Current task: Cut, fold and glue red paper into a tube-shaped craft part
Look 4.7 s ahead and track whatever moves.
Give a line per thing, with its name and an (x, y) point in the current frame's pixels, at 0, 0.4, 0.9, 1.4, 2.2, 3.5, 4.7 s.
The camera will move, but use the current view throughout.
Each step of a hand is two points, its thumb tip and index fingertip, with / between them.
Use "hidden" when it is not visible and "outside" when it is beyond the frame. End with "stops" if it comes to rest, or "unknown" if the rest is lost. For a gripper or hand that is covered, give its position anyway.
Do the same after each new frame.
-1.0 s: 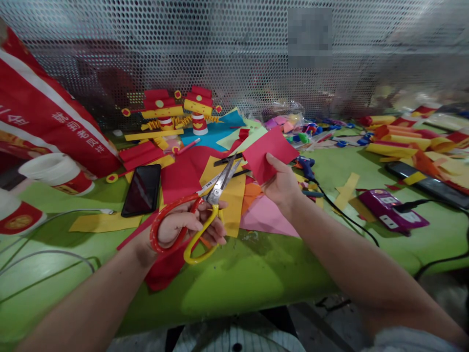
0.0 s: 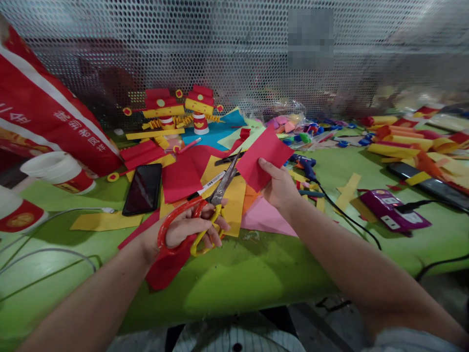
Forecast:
small red paper sheet: (265, 157) (265, 157) (267, 157) (261, 158) (262, 158) (256, 162) (252, 167)
left hand: (213, 226)/(228, 206) (214, 225)/(227, 201) (214, 226)/(227, 211) (212, 228)/(229, 204) (215, 222)/(227, 198) (217, 222)/(227, 196) (216, 223)/(225, 209)
right hand: (258, 159)/(261, 158) (260, 158)/(263, 157) (260, 158)/(263, 155) (256, 162)/(259, 157) (256, 162)/(260, 157) (250, 168)/(250, 158) (244, 173)/(247, 159)

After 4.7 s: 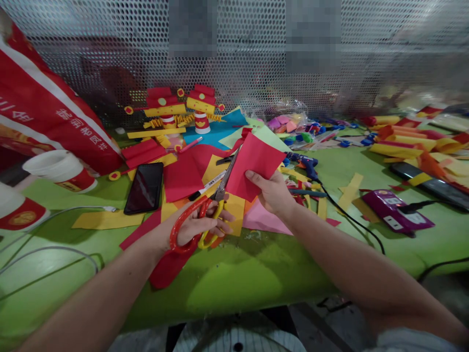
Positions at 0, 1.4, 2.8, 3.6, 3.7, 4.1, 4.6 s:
small red paper sheet: (254, 166) (251, 170) (249, 174) stops
left hand: (218, 222)/(227, 208) (217, 224)/(228, 208) (221, 222)/(225, 213) (221, 217)/(223, 216) (220, 216)/(222, 217) (218, 220)/(225, 213) (217, 219)/(224, 213)
right hand: (246, 172)/(249, 158) (243, 175)/(244, 164) (242, 177)/(243, 172) (241, 179)/(241, 174) (240, 179)/(240, 174) (241, 179)/(241, 173) (240, 179)/(240, 166)

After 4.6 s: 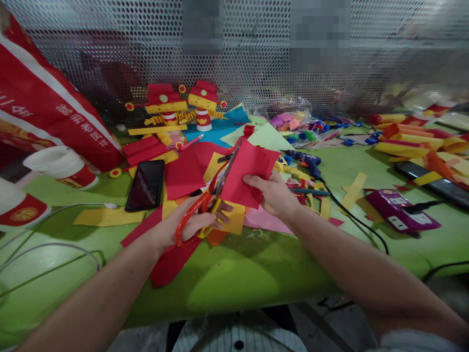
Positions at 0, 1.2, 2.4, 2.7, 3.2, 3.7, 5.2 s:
small red paper sheet: (250, 172) (249, 176) (244, 183) (243, 179) (244, 179) (246, 187) (243, 193)
left hand: (219, 217)/(226, 211) (218, 217)/(224, 215) (217, 219)/(217, 222) (218, 221)/(221, 219) (214, 201)/(220, 212) (208, 209)/(217, 184) (209, 210)/(218, 184)
right hand: (242, 177)/(242, 164) (242, 177)/(242, 164) (254, 170)/(257, 176) (252, 170)/(255, 168) (255, 162)/(256, 168) (255, 167)/(254, 171) (250, 175)/(249, 180)

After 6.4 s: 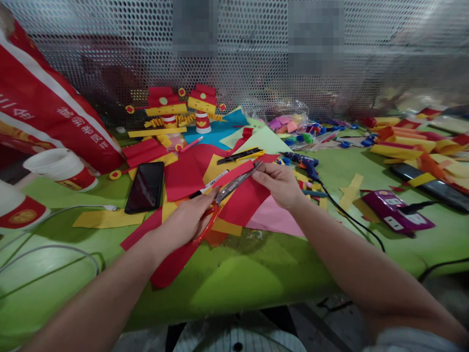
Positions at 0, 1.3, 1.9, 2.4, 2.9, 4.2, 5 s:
scissors with red and yellow handles: (219, 198) (207, 217) stops
small red paper sheet: (243, 195) (211, 172) (221, 168) (226, 173) (222, 174) (225, 171) (227, 171)
left hand: (210, 211)/(220, 190) (225, 190)/(230, 189) (229, 188)/(236, 185) (229, 185)/(233, 187) (227, 191)/(224, 189) (218, 181)/(214, 188) (225, 183)/(221, 185)
right hand: (251, 174)/(249, 182) (226, 208)/(214, 210) (236, 184)/(237, 185) (233, 187)/(239, 191) (246, 184)/(237, 178) (238, 184)/(239, 187) (238, 180)/(244, 171)

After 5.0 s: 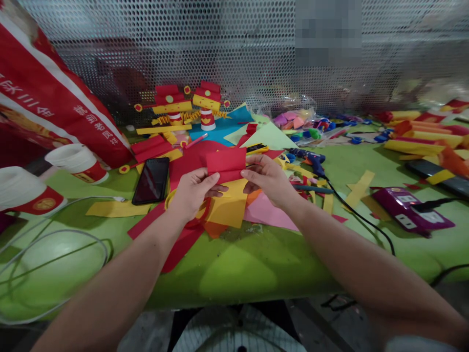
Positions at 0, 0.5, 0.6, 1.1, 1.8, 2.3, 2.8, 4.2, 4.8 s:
scissors with red and yellow handles: (204, 205) (204, 205) (204, 205) (204, 205) (204, 205) (204, 205) (209, 188) (212, 180) (212, 180)
small red paper sheet: (226, 164) (228, 165) (228, 165) (227, 169) (228, 167) (248, 153) (254, 149) (251, 150) (249, 152)
left hand: (224, 175)/(221, 177) (225, 179)/(223, 177) (226, 179)/(222, 178) (225, 179)/(224, 178) (230, 181)/(225, 176) (195, 180)/(196, 176) (195, 207)/(199, 193) (199, 191)/(210, 175) (199, 190)/(212, 179)
right hand: (237, 172)/(245, 165) (237, 171)/(242, 174) (237, 171)/(242, 174) (236, 172)/(243, 177) (234, 177)/(235, 177) (250, 160)/(253, 161) (257, 156)/(259, 155) (256, 158)/(255, 158) (254, 159)/(253, 158)

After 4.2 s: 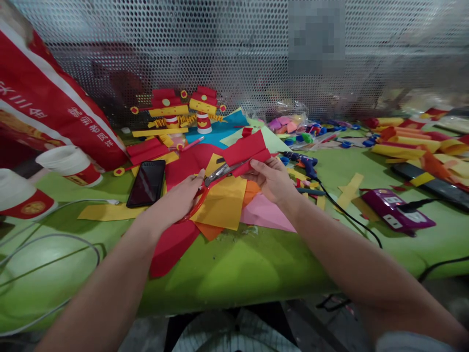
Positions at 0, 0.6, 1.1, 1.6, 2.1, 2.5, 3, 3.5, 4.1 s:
small red paper sheet: (246, 154) (244, 155) (245, 153) (246, 152) (247, 152) (247, 152) (242, 157) (242, 158) (235, 163)
right hand: (251, 161)/(250, 161) (249, 162)/(248, 161) (250, 162)/(248, 160) (251, 161)/(250, 161) (251, 160)/(250, 160) (250, 160)/(250, 160) (247, 165)/(245, 163) (247, 165)/(246, 164) (241, 171)/(239, 169)

